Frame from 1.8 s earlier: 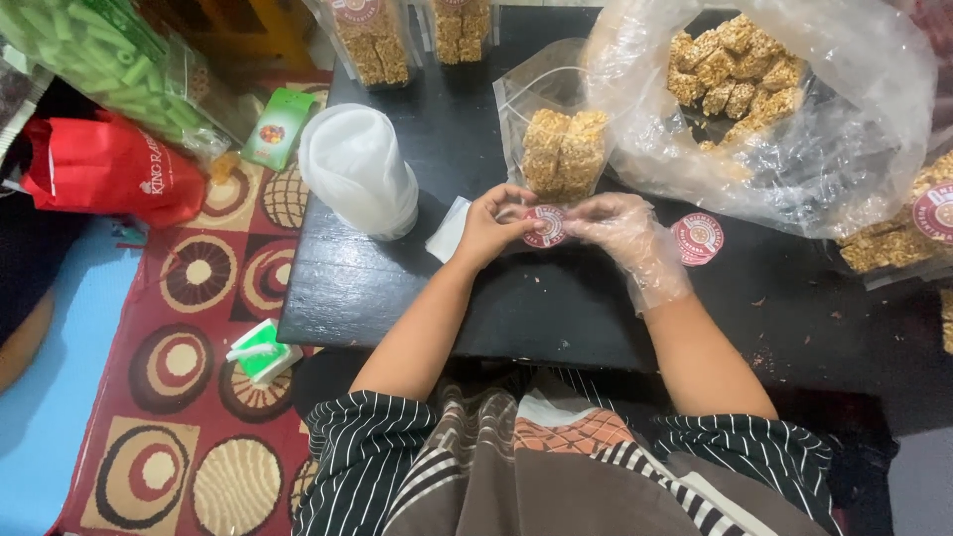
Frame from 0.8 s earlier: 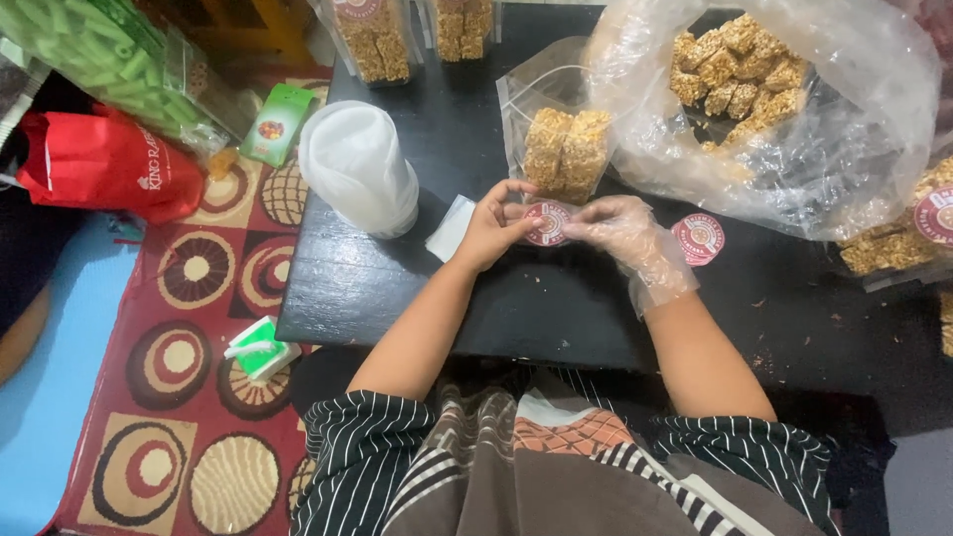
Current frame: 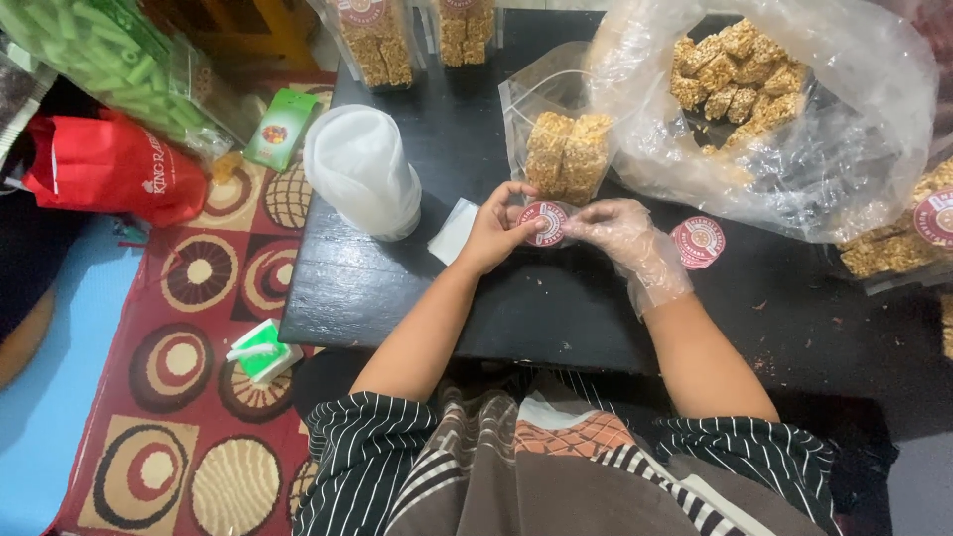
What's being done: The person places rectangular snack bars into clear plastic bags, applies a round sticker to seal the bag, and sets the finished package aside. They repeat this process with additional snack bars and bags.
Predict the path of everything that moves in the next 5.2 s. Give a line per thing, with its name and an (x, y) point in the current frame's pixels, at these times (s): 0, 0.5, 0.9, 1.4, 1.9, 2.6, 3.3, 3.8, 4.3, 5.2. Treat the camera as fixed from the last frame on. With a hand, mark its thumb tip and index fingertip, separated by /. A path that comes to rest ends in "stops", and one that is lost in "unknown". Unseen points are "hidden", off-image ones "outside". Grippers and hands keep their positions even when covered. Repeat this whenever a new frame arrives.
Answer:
round red and white label: (543, 223) (547, 225) (553, 187) (564, 121) (546, 150) (567, 130) (556, 125) (553, 151) (547, 163) (545, 173)
left hand: (546, 224)/(536, 190) (546, 224)/(536, 196) (538, 208)/(481, 143) (551, 192)/(508, 117) (547, 195)/(507, 119) (546, 194)/(506, 120) (546, 193)/(507, 121) (544, 192)/(506, 121) (542, 191)/(506, 123) (550, 203)/(507, 120)
right hand: (557, 230)/(567, 220) (554, 234)/(564, 220) (660, 91)/(657, 100) (574, 109)/(564, 99) (541, 141)/(552, 132) (567, 65)/(592, 36) (564, 110)/(552, 102) (571, 111)/(571, 127) (564, 121)/(575, 131) (568, 121)/(565, 135)

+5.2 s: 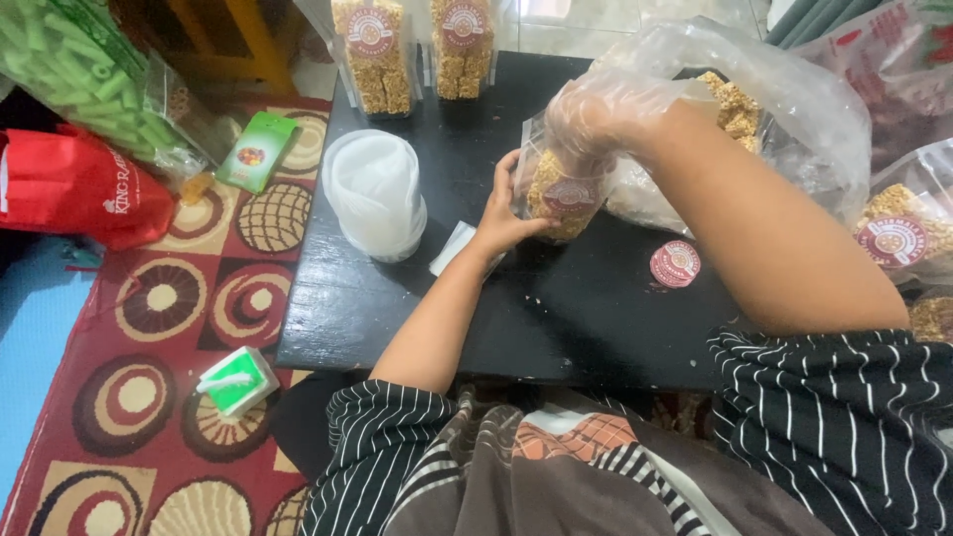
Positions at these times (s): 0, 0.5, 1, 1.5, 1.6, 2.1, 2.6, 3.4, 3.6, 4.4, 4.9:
round red and white label: (569, 197) (567, 200) (565, 201) (566, 201) (566, 201) (566, 201) (556, 189) (542, 189) (542, 193) (546, 201) (546, 202)
clear pouch filled with snack bars: (561, 183) (562, 182) (560, 184) (559, 188) (560, 187) (567, 177) (556, 174) (543, 176) (543, 178) (547, 186) (546, 188)
left hand: (563, 225)/(523, 149) (564, 224)/(525, 147) (563, 228)/(530, 154) (565, 215)/(533, 155) (555, 212)/(534, 159) (575, 195)/(530, 99) (558, 152)/(541, 117) (543, 150)/(522, 131) (542, 152)/(521, 134) (556, 160)/(533, 139) (554, 163)/(534, 152)
right hand: (592, 150)/(588, 163) (581, 156)/(576, 163) (571, 158)/(565, 161) (558, 176)/(551, 174) (565, 175)/(556, 173) (602, 174)/(637, 92) (583, 151)/(597, 134) (585, 136)/(596, 137) (571, 147)/(584, 137) (566, 155)/(574, 148) (560, 163)/(574, 150)

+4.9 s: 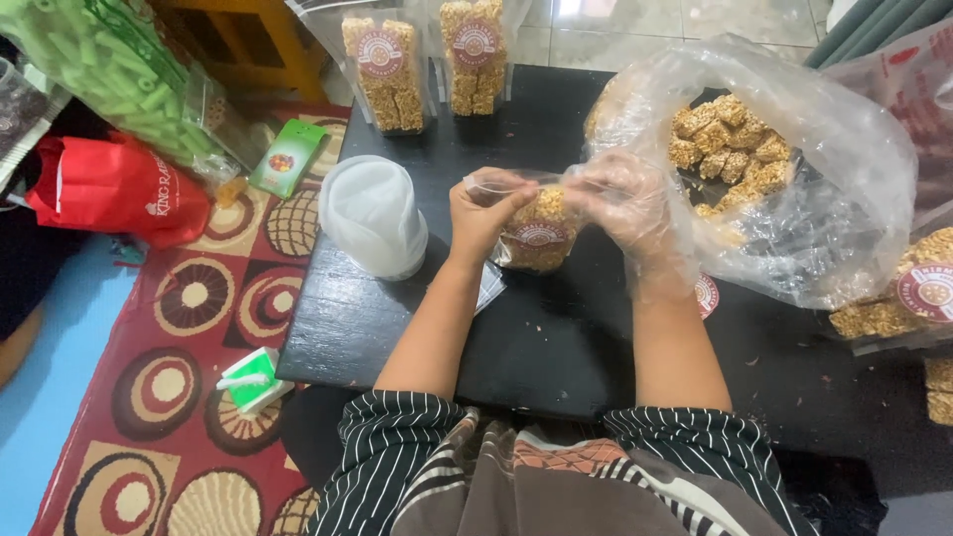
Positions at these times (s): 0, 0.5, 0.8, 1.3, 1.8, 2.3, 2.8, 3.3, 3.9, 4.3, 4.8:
round red and white label: (536, 235) (538, 236) (538, 238) (558, 238) (556, 239) (555, 240) (551, 243) (555, 248) (552, 246) stops
clear pouch filled with snack bars: (536, 220) (538, 223) (538, 224) (555, 225) (553, 227) (552, 230) (548, 234) (550, 238) (546, 240) (549, 236) (549, 229)
left hand: (548, 194)/(528, 181) (549, 196)/(529, 178) (550, 195)/(528, 176) (535, 196)/(523, 178) (522, 184)/(519, 192) (537, 194)/(532, 196) (541, 199)/(537, 197) (549, 204)/(550, 208) (549, 203)/(546, 208) (543, 197)/(541, 201) (528, 187)/(522, 191)
right hand: (548, 198)/(564, 184) (555, 199)/(561, 188) (557, 197)/(562, 190) (575, 192)/(584, 184) (566, 194)/(576, 184) (566, 199)/(575, 190) (562, 199)/(570, 187) (554, 221)/(537, 193) (563, 198)/(549, 191) (578, 177)/(583, 187) (612, 191)/(621, 186)

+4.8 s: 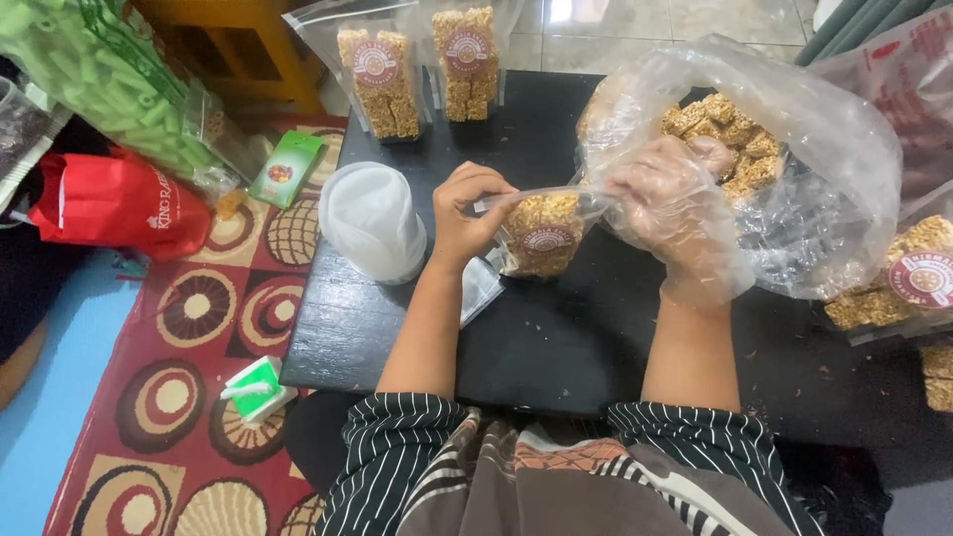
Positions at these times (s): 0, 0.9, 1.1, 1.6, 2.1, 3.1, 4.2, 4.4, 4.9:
round red and white label: (546, 240) (551, 241) (557, 237) (554, 226) (560, 224) (514, 82) (377, 110) (369, 116) (364, 119)
clear pouch filled with snack bars: (543, 229) (548, 227) (552, 220) (554, 208) (556, 206) (509, 81) (380, 104) (373, 108) (369, 107)
left hand: (521, 188)/(516, 193) (505, 181)/(505, 196) (498, 171)/(510, 189) (550, 242)/(543, 173) (556, 248)/(547, 170) (580, 260)/(578, 229) (392, 288)/(338, 233) (393, 283)/(343, 232) (392, 278)/(342, 228)
right hand: (603, 190)/(612, 185) (620, 193)/(626, 196) (627, 177)/(632, 186) (606, 206)/(621, 196) (591, 187)/(613, 139) outside (373, 37)/(365, 46) (360, 52)/(356, 51) (337, 42)/(364, 11)

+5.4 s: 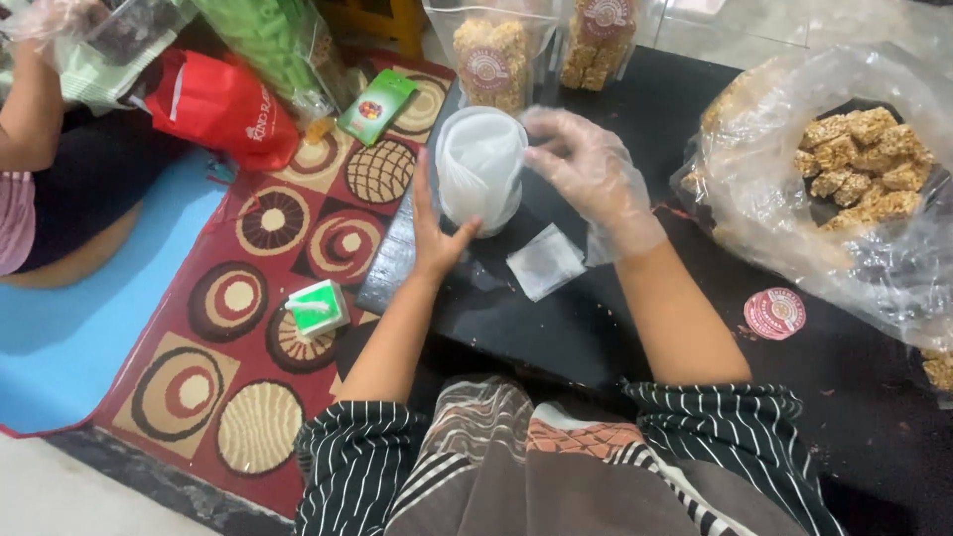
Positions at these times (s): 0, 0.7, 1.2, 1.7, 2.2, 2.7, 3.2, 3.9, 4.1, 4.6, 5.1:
empty clear zip pouch: hidden (515, 170) (515, 169) (501, 147) (540, 82) (637, 244) (672, 191) (698, 225) (688, 227) (691, 229) (659, 194)
left hand: (486, 216)/(421, 154) (504, 199)/(508, 168) (511, 203)/(511, 163) (518, 214)/(508, 165) (482, 175)/(422, 157) (548, 222)/(557, 218) (601, 221)/(603, 203) (635, 244)/(628, 206) (626, 251)/(622, 214) (625, 247)/(628, 212) (627, 240)/(627, 235)
right hand: (522, 151)/(523, 127) (514, 170)/(518, 153) (522, 170)/(512, 149) (502, 111)/(508, 121) (625, 36)/(622, 35) (734, 229)/(719, 212) (685, 256)/(708, 213) (640, 258)/(656, 221) (636, 256)/(646, 223) (642, 258)/(651, 225) (642, 251)/(637, 220)

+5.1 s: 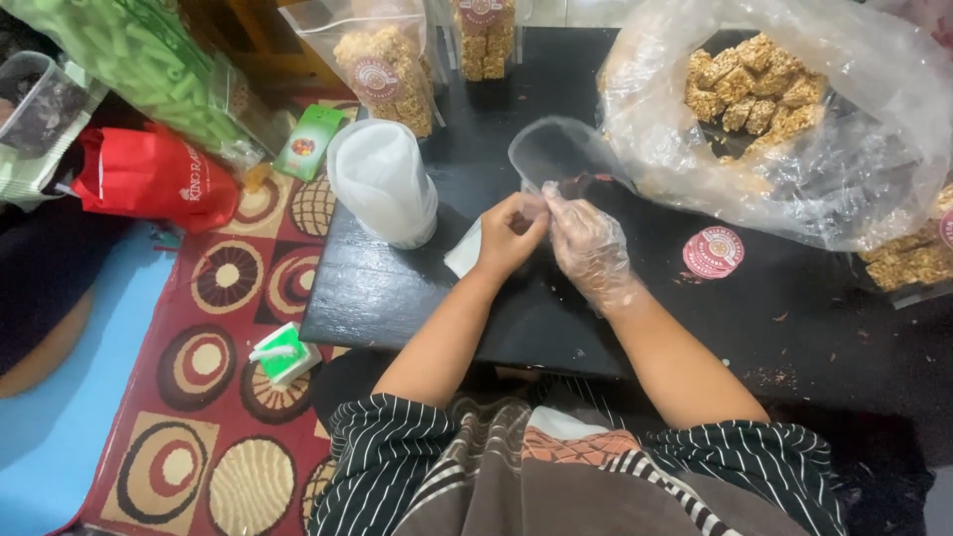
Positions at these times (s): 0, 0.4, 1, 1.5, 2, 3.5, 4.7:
empty clear zip pouch: (563, 161) (551, 159) (558, 155) (537, 177) (539, 173) (509, 195) (557, 170)
left hand: (548, 214)/(546, 209) (548, 218)/(547, 222) (553, 222)/(544, 242) (546, 214)/(552, 219) (549, 218)/(552, 230) (565, 221)/(559, 231) (577, 252)/(578, 228)
right hand: (560, 220)/(545, 191) (560, 219)/(541, 203) (558, 211)/(544, 208) (558, 211)/(548, 195) (567, 212)/(542, 216) (579, 198)/(566, 188) (569, 198)/(571, 152)

